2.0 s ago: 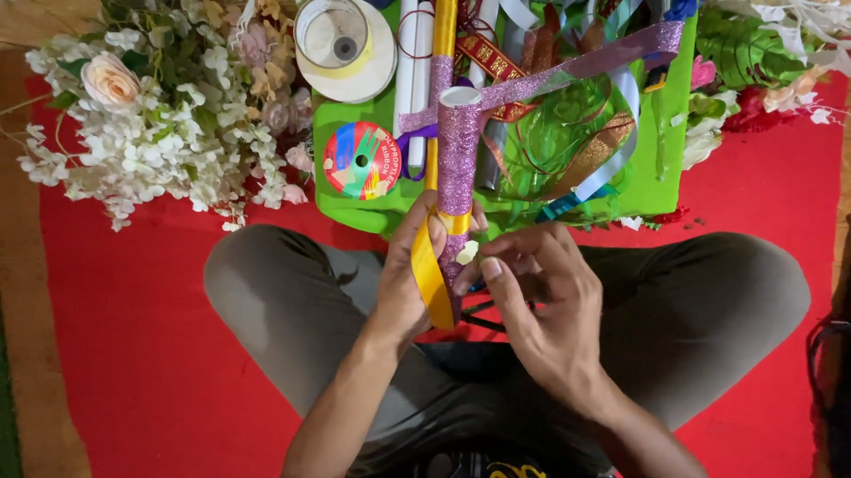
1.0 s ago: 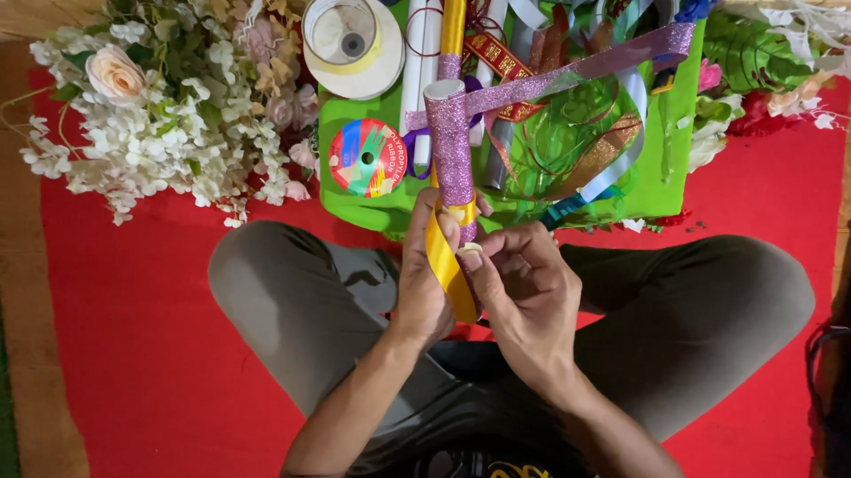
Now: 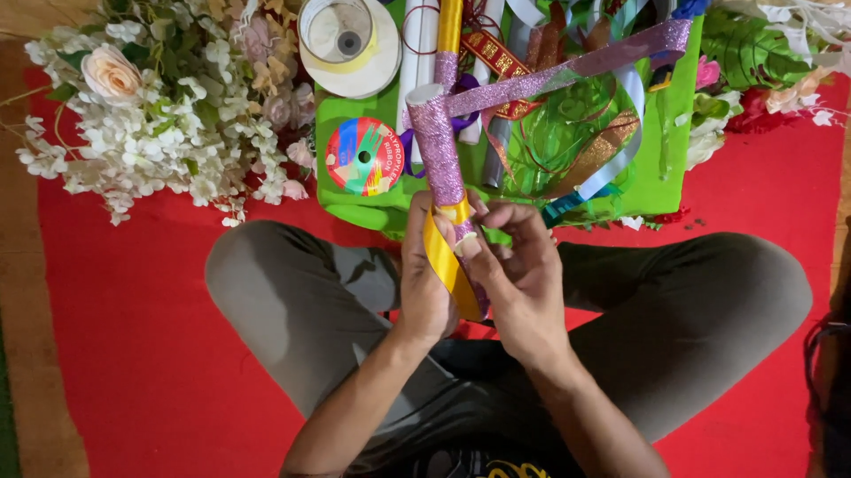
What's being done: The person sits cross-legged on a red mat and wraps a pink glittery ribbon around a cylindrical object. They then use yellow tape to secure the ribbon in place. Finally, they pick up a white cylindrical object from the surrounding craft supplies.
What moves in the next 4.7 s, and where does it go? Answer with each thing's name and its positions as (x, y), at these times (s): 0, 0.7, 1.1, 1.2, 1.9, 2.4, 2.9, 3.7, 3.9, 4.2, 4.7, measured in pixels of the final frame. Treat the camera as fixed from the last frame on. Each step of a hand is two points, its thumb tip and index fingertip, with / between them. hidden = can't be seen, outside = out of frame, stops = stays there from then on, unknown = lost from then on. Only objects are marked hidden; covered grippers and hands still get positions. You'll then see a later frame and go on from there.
pink glitter-wrapped tube: (453, 208) (462, 211) (466, 213) (465, 213) (466, 213) (476, 210) (486, 213) (508, 222) (509, 221) (513, 222) (503, 225)
yellow satin ribbon: (444, 258) (452, 262) (454, 263) (454, 263) (452, 263) (455, 248) (476, 252) (531, 243) (524, 235) (525, 230) (515, 231)
small piece of pale tape: (464, 242) (472, 247) (475, 249) (474, 248) (471, 249) hidden hidden hidden hidden hidden (495, 258)
left hand: (450, 219)/(465, 203) (456, 216)/(474, 204) (457, 219)/(473, 199) (457, 220)/(472, 200) (455, 216)/(475, 201) (472, 227)/(478, 218) (489, 233)/(482, 228) (503, 234)/(498, 237) (506, 235)/(501, 238) (510, 239)/(505, 241) (493, 233)/(500, 234)
right hand: (471, 244)/(486, 231) (480, 244)/(484, 235) (497, 238)/(494, 236) (488, 241)/(492, 234) (486, 238)/(508, 235) (461, 285)/(486, 256) (486, 291)/(495, 277) (555, 255)/(558, 261) (530, 238)/(543, 238) (539, 235)/(544, 237) (535, 240)/(551, 253)

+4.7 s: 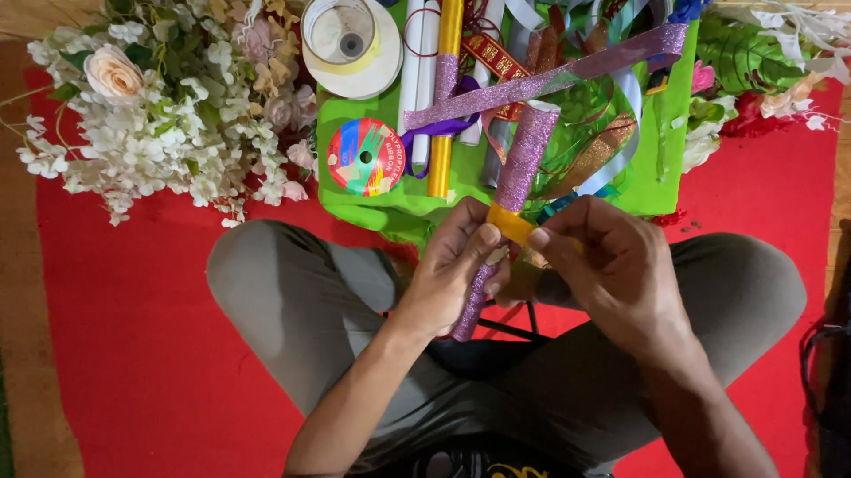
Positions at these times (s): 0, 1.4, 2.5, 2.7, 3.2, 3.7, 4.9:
pink glitter-wrapped tube: (504, 222) (507, 230) (508, 232) (514, 204) (490, 195) (504, 219) (511, 199)
yellow satin ribbon: (516, 228) (520, 231) (508, 233) (512, 208) (507, 206) (506, 228) (517, 208)
left hand: (494, 230)/(501, 231) (493, 237)/(506, 239) (488, 231)/(525, 232) (507, 249)/(489, 211) (486, 237)/(464, 215) (486, 266)/(485, 233) (489, 251)/(481, 245)
right hand: (535, 237)/(551, 250) (547, 231)/(549, 230) (524, 233)/(516, 246) (527, 210)/(519, 219) (536, 214)/(530, 222) (523, 228)/(520, 240) (533, 221)/(546, 232)

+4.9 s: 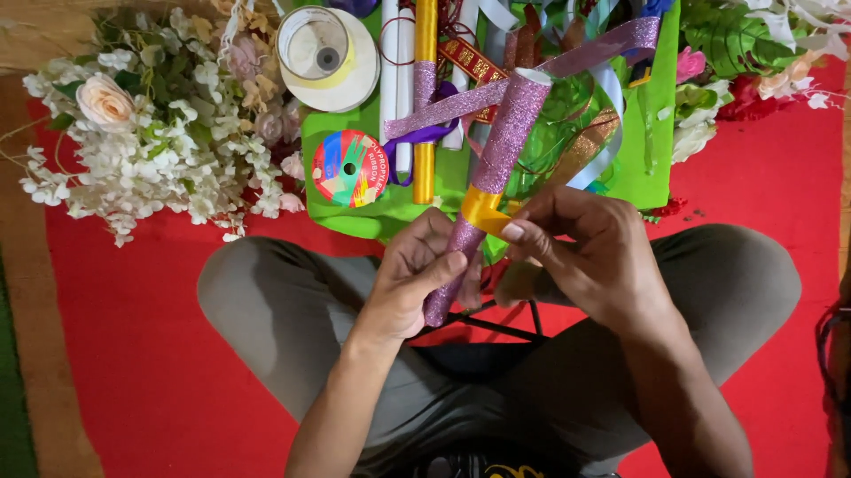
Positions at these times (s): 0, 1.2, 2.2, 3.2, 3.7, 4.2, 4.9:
pink glitter-wrapped tube: (481, 206) (479, 182) (502, 187) (493, 212) (469, 208) (469, 221) (475, 220)
yellow satin ribbon: (488, 215) (487, 198) (495, 196) (487, 228) (464, 223) (467, 242) (472, 230)
left hand: (462, 260)/(456, 253) (467, 247)/(439, 239) (484, 260)/(462, 211) (458, 275)/(472, 233) (454, 249)/(459, 235) (443, 261)/(463, 248) (447, 238)/(466, 228)
right hand: (503, 228)/(519, 237) (513, 236)/(502, 213) (501, 216)/(491, 201) (493, 240)/(493, 239) (479, 239)/(469, 226) (498, 254)/(481, 222) (471, 243)/(474, 276)

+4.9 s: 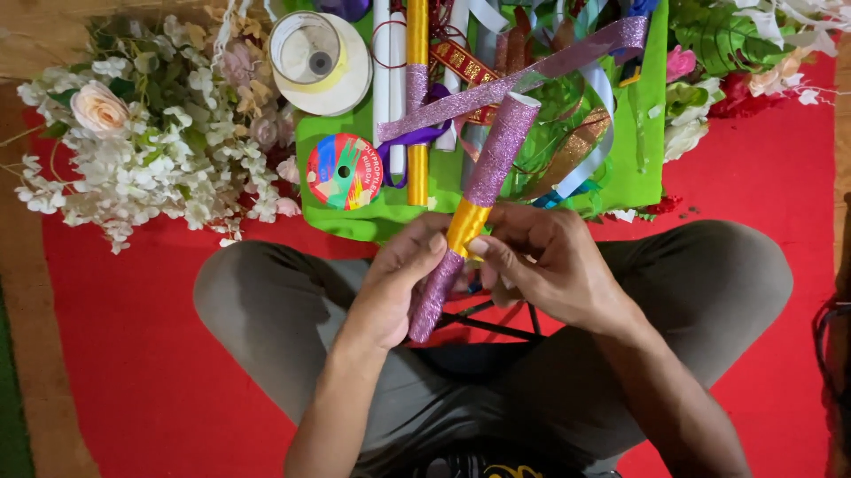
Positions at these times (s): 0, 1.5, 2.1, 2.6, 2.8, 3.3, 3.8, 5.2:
pink glitter-wrapped tube: (469, 219) (467, 212) (465, 224) (476, 219) (489, 191) (493, 186) (486, 208) (486, 185)
yellow satin ribbon: (465, 228) (467, 212) (464, 229) (473, 228) (484, 202) (486, 198) (481, 219) (480, 200)
left hand: (442, 238)/(461, 227) (456, 253)/(453, 229) (452, 249)/(450, 238) (451, 242)/(454, 233) (490, 259)/(459, 210) (463, 255)/(455, 221) (456, 265)/(467, 231) (457, 241)/(449, 214)
right hand: (464, 241)/(469, 274) (478, 236)/(463, 219) (475, 251)/(464, 238) (477, 246)/(467, 249) (480, 222)/(474, 228) (489, 218)/(482, 215) (487, 239)/(475, 237) (488, 229)/(479, 215)

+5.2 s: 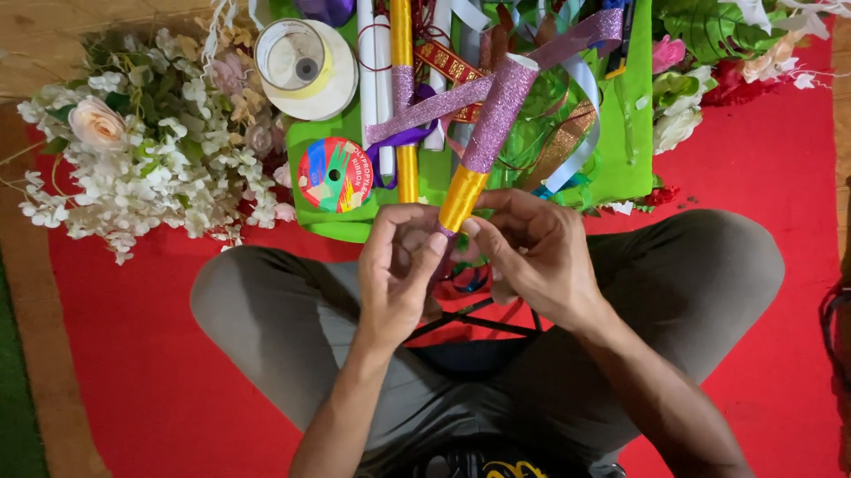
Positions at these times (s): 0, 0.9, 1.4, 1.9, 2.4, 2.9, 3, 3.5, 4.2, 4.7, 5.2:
pink glitter-wrapped tube: (468, 183) (488, 181) (472, 176) (475, 181) (483, 183) (485, 192) (487, 190) (481, 176) (491, 177) (480, 167) (483, 176)
yellow satin ribbon: (461, 198) (480, 196) (465, 198) (468, 201) (473, 201) (476, 210) (479, 205) (469, 194) (481, 188) (468, 187) (474, 191)
left hand: (443, 239)/(434, 213) (463, 245)/(450, 222) (432, 239)/(441, 236) (446, 237)/(455, 230) (441, 237)/(443, 232) (438, 242)/(450, 250) (443, 235)/(453, 243) (447, 237)/(444, 227) (453, 240)/(440, 202) (438, 240)/(432, 221) (436, 243)/(442, 223)
right hand: (470, 226)/(463, 213) (478, 219)/(466, 213) (482, 234)/(465, 214) (479, 224)/(466, 215) (479, 227)/(471, 221) (475, 232)/(465, 239) (474, 225)/(465, 237) (469, 222)/(460, 221) (469, 212)/(461, 222) (480, 214)/(475, 224) (472, 228)/(474, 232)

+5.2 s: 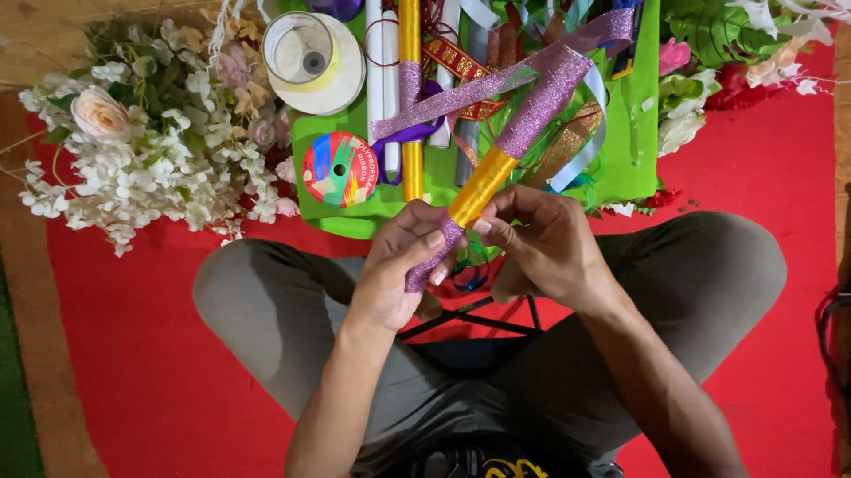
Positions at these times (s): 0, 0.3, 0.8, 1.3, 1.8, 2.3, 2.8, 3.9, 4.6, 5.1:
pink glitter-wrapped tube: (491, 173) (495, 187) (483, 180) (482, 176) (492, 178) (462, 185) (461, 189) (462, 198) (416, 196) (405, 201)
yellow satin ribbon: (481, 187) (490, 193) (474, 192) (473, 192) (479, 195) (460, 197) (459, 197) (459, 212) (425, 209) (415, 211)
left hand: (442, 238)/(448, 219) (444, 239)/(453, 221) (451, 222)/(449, 225) (446, 222)/(451, 230) (442, 213)/(453, 220) (436, 212)/(454, 219) (447, 216)/(454, 224) (458, 237)/(453, 230) (439, 237)/(440, 218) (432, 237)/(421, 205)
right hand: (478, 224)/(480, 228) (476, 224)/(483, 240) (476, 225)/(477, 229) (477, 221)/(481, 226) (470, 223)/(471, 216) (472, 228)/(472, 193) (467, 235)/(471, 193) (467, 243)/(461, 230) (453, 258)/(456, 207) (452, 253)/(465, 200)

